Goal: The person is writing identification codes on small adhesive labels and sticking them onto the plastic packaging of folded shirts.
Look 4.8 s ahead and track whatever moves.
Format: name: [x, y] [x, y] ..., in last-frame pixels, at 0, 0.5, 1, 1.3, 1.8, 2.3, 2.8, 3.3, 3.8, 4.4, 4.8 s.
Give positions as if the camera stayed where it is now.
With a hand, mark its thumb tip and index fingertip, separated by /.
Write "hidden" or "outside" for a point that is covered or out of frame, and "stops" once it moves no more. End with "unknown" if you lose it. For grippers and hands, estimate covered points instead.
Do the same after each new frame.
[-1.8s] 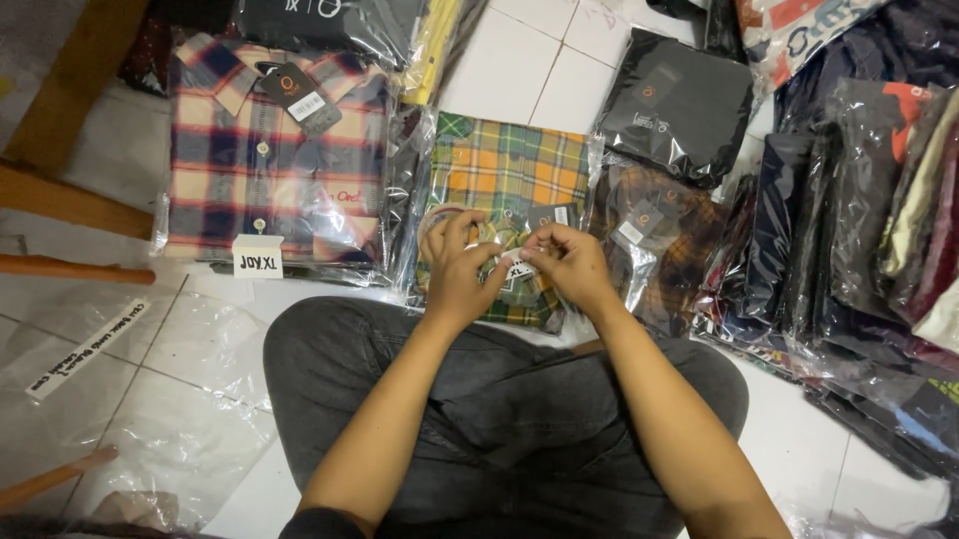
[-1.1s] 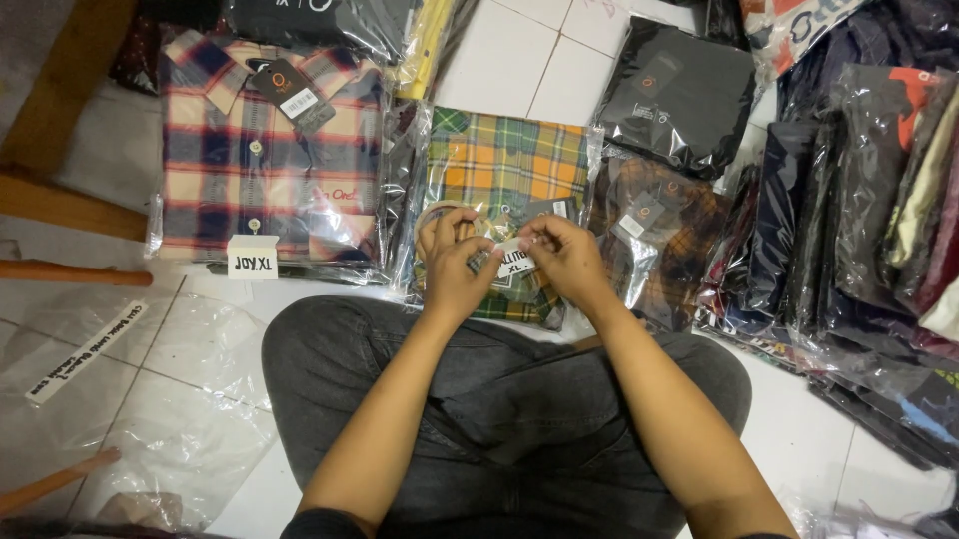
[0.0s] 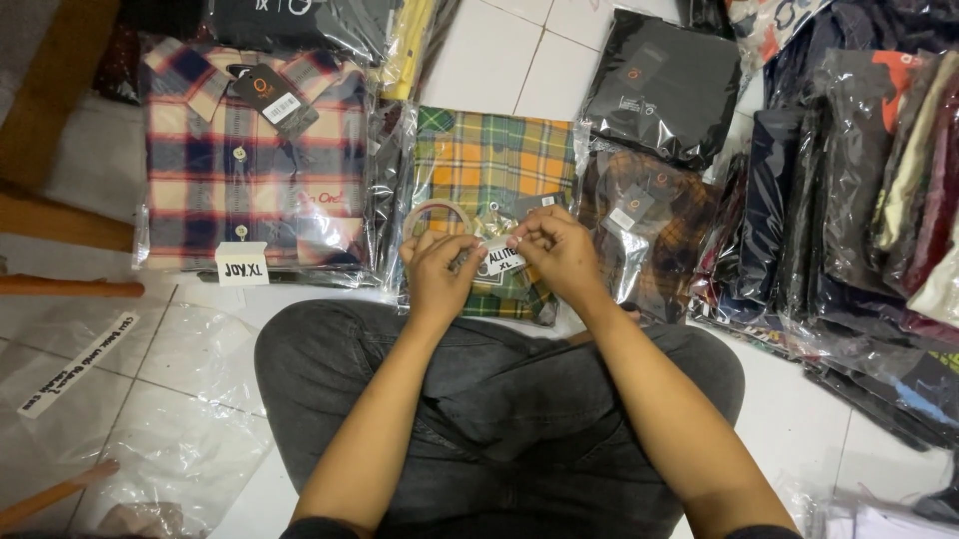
right hand: [509, 244]/[513, 235] [512, 239]/[515, 235] [513, 242]/[515, 236] [519, 242]/[519, 235] [516, 241]/[523, 238] [519, 240]/[524, 238] [519, 247]/[523, 241] [518, 247]/[518, 238] [517, 243]/[518, 238] [514, 240]/[517, 232] [519, 242]/[519, 193]

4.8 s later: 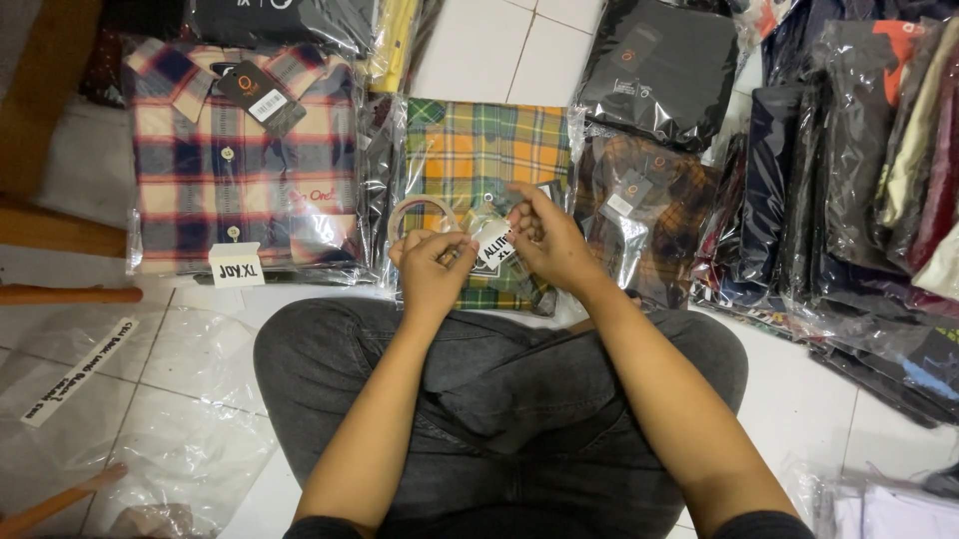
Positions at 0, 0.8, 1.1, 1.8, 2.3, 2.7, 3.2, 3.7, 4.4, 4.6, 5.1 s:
right hand: [513, 235]/[511, 185] [513, 227]/[529, 167] [513, 229]/[529, 168] [512, 230]/[527, 167] [511, 231]/[527, 168] [511, 232]/[526, 168] [511, 233]/[523, 170] [512, 232]/[521, 171] [509, 239]/[513, 178] stops

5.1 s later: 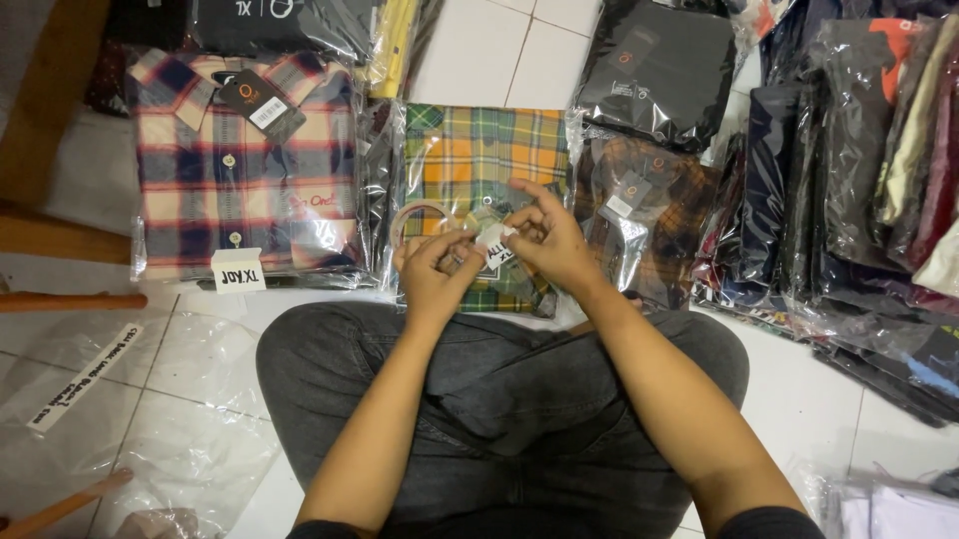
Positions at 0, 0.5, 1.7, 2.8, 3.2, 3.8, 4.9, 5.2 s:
small white handwritten label (ALLITEM XL): [496, 249] [494, 256] [495, 259] hidden hidden hidden [520, 249] [506, 258]
roll of clear tape: [421, 229] [421, 229] [421, 229] [421, 229] [421, 229] [421, 229] [478, 298] [485, 299]
bagged green and orange plaid shirt: [484, 208] [484, 208] [484, 208] [494, 210] [497, 209] [503, 189] [504, 141] [504, 141]
left hand: [480, 258]/[472, 236] [481, 262]/[479, 254] [476, 258]/[475, 256] [460, 314]/[484, 244] [431, 304]/[460, 252] [437, 269]/[481, 217] [497, 325]/[490, 315] [491, 243]/[480, 232]
right hand: [508, 242]/[511, 181] [504, 242]/[503, 194] [504, 234]/[502, 230] [539, 225]/[619, 153] [515, 346]/[493, 253] [520, 268]/[477, 265] [539, 236]/[543, 232] [521, 244]/[526, 237]

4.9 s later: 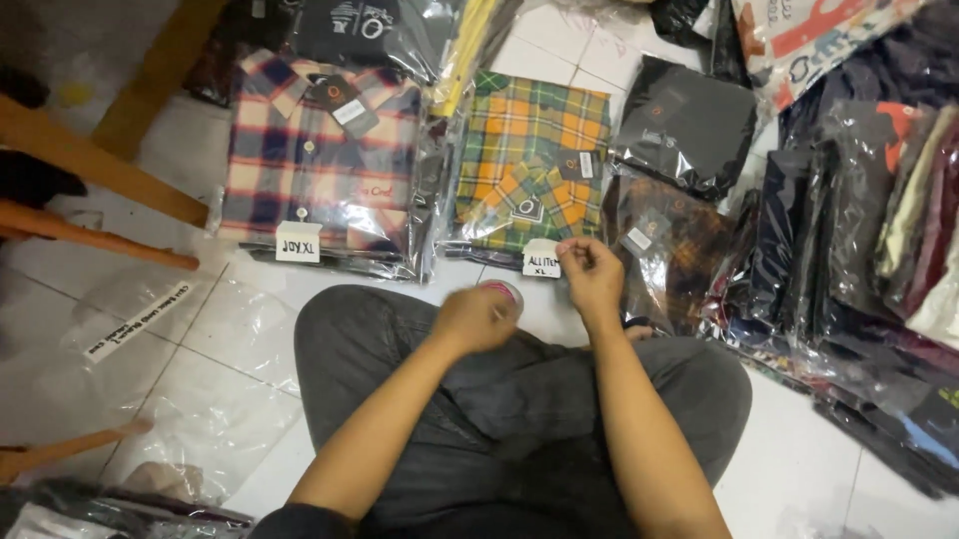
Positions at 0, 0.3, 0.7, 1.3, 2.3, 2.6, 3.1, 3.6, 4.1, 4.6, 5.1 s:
left hand: [512, 320]/[507, 314] [516, 248]/[507, 239] [517, 251]/[512, 242] [515, 248]/[511, 243] [514, 246]/[509, 248] [515, 247]/[507, 246] [516, 246]/[508, 246] [515, 245]/[508, 245] [509, 246]/[503, 241] [516, 252]/[520, 248] [515, 266]/[528, 258]
right hand: [559, 250]/[564, 248] [542, 256]/[547, 250] [544, 252]/[549, 247] [543, 252]/[552, 247] [540, 257]/[548, 252] [538, 254]/[546, 250] [537, 251]/[547, 249] [537, 251]/[549, 248] [541, 252]/[560, 252] [544, 255]/[544, 248] [548, 262]/[542, 253]

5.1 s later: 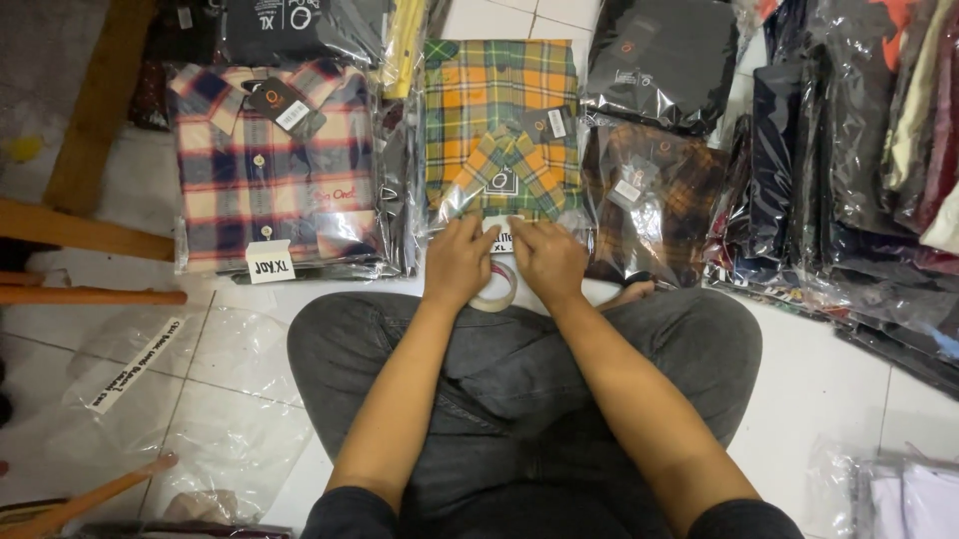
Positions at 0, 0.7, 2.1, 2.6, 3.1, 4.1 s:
left hand: [486, 242]/[498, 231] [469, 236]/[464, 234] [459, 220]/[425, 187] [457, 220]/[426, 192] [258, 220]/[264, 252] [269, 202]/[267, 216]
right hand: [519, 232]/[511, 224] [531, 230]/[537, 228] [535, 213]/[569, 185] [531, 211]/[567, 186] [578, 188]/[607, 177] [566, 190]/[597, 181]

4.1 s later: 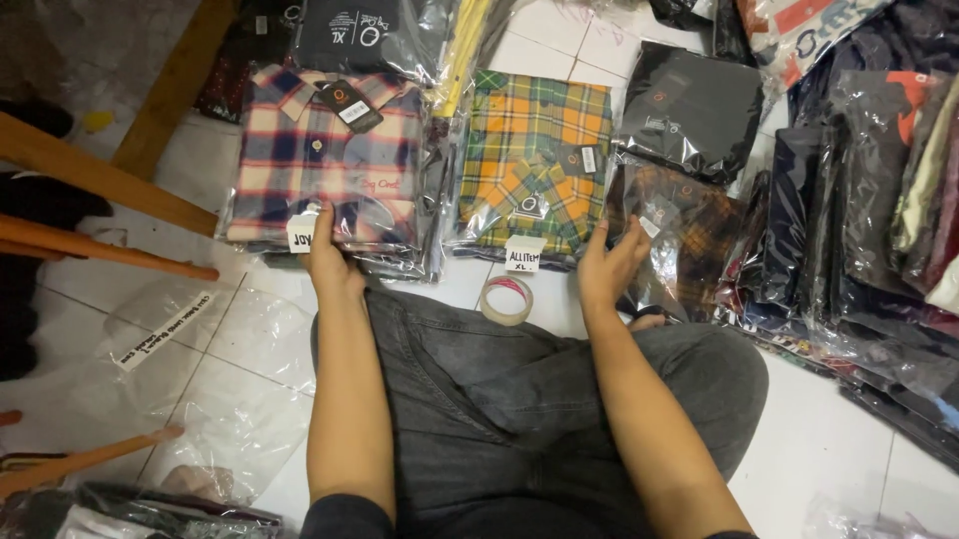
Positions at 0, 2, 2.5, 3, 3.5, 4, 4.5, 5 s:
small white handwritten label (ALLITEM XL): [523, 255] [523, 255] [523, 255] [523, 255] [523, 255] [523, 255] [543, 270] [536, 273]
bagged green and orange plaid shirt: [533, 165] [533, 165] [533, 165] [533, 165] [533, 165] [533, 165] [500, 265] [496, 257]
bagged navy, cream and red plaid shirt: [328, 159] [373, 372] [422, 315] [558, 178] [550, 170] [548, 171] [555, 178] [567, 167]
left hand: [329, 203]/[322, 217] [212, 474]/[233, 463] [336, 325]/[335, 307] [506, 162]/[482, 151] [473, 174]/[472, 179] [454, 180]/[459, 187] [466, 192]/[467, 210] [462, 193]/[469, 191]
right hand: [599, 225]/[629, 220] [435, 339]/[448, 275] [505, 300]/[503, 257] [618, 161]/[643, 140] [655, 167]/[650, 173] [649, 191]/[634, 197] [624, 216]/[617, 208] [657, 243]/[629, 242]

